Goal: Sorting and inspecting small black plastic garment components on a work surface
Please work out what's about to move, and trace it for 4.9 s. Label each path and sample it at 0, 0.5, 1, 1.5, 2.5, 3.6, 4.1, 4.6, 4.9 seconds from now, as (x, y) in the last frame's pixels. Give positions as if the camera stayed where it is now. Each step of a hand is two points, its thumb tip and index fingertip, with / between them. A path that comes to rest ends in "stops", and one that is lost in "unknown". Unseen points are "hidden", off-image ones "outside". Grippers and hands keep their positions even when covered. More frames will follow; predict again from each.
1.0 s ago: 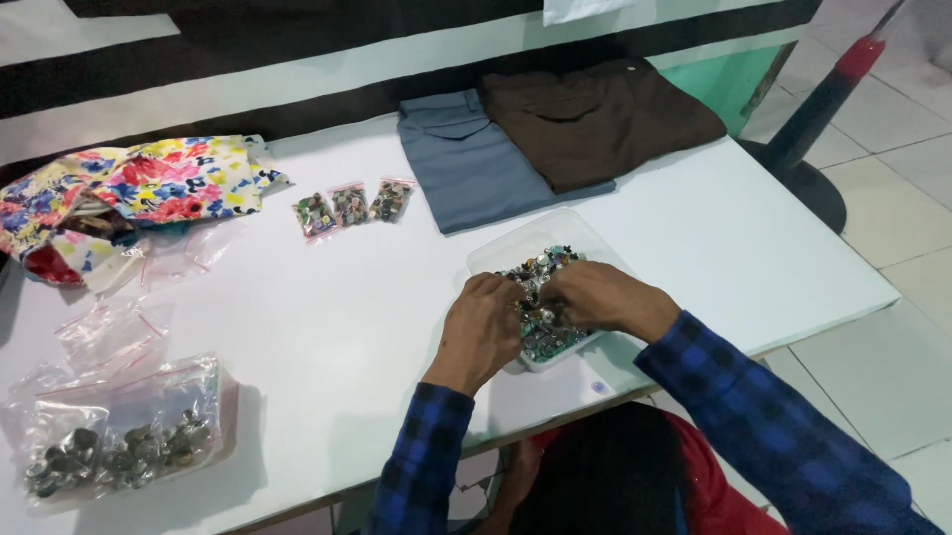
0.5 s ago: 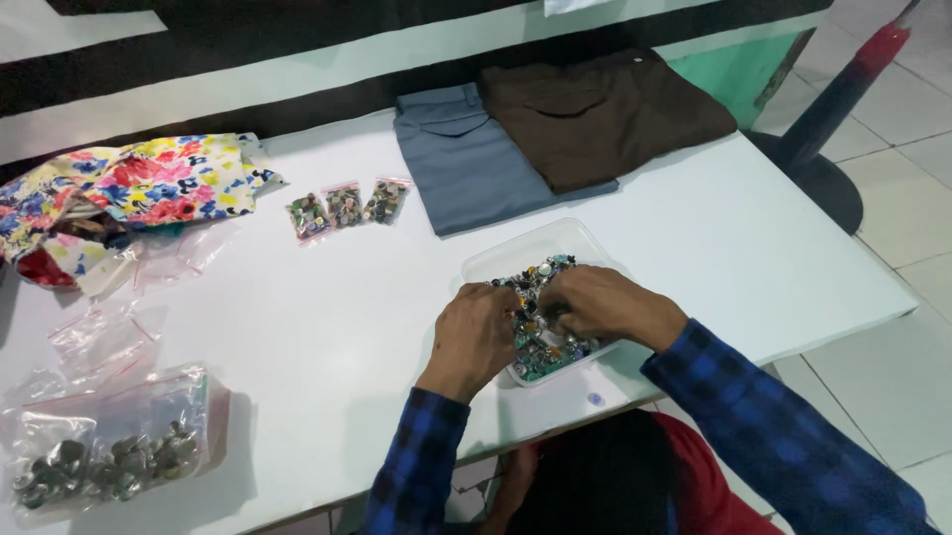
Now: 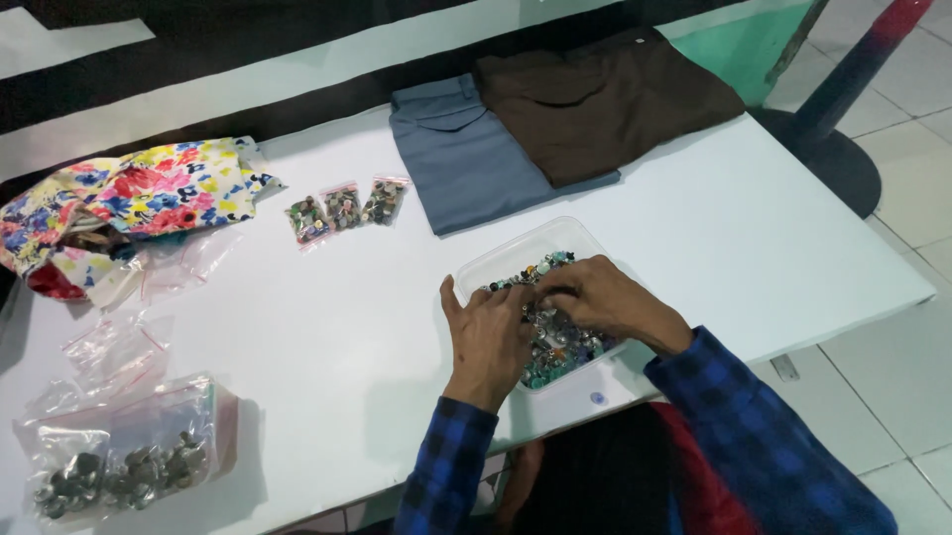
left hand: (521, 328)/(529, 302) (525, 327)/(531, 322) (523, 333)/(531, 329) (520, 322)/(531, 312) (506, 308)/(515, 301) (503, 308)/(509, 298) (500, 307)/(508, 297) (505, 304)/(511, 297) (507, 303)/(512, 295)
right hand: (543, 302)/(531, 297) (541, 315)/(528, 297) (558, 317)/(551, 313) (549, 303)/(538, 300) (541, 327)/(531, 323) (527, 306)/(521, 308) (529, 302)/(518, 308) (537, 329)/(527, 325) (539, 315)/(520, 309)

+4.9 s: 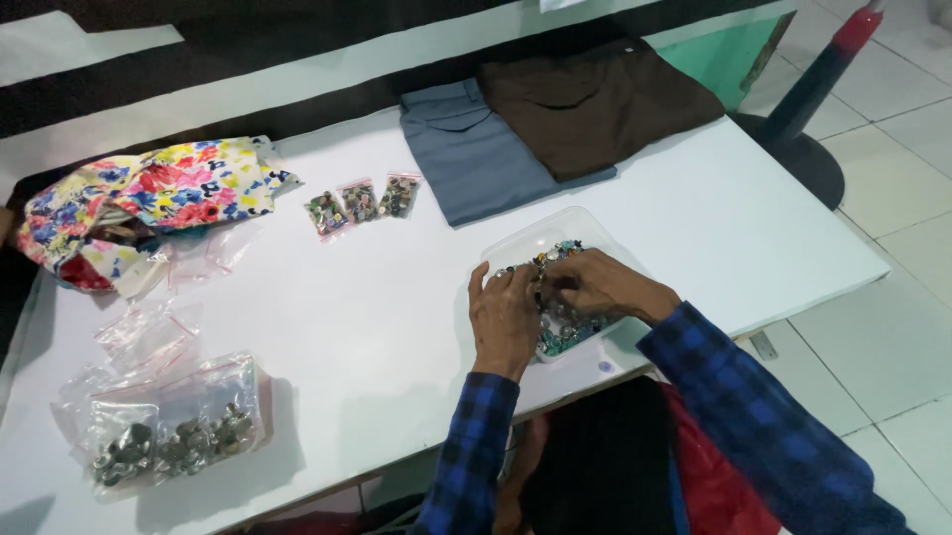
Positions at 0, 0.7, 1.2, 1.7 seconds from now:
small black plastic garment component: hidden (426, 326) (388, 377) (387, 377)
small black plastic garment component: hidden (458, 324) (398, 374) (397, 374)
left hand: (531, 283)/(536, 275) (428, 331)/(420, 326) (385, 382)/(389, 372) (387, 384)/(382, 368)
right hand: (560, 293)/(541, 290) (469, 329)/(458, 314) (404, 375)/(399, 363) (403, 375)/(396, 361)

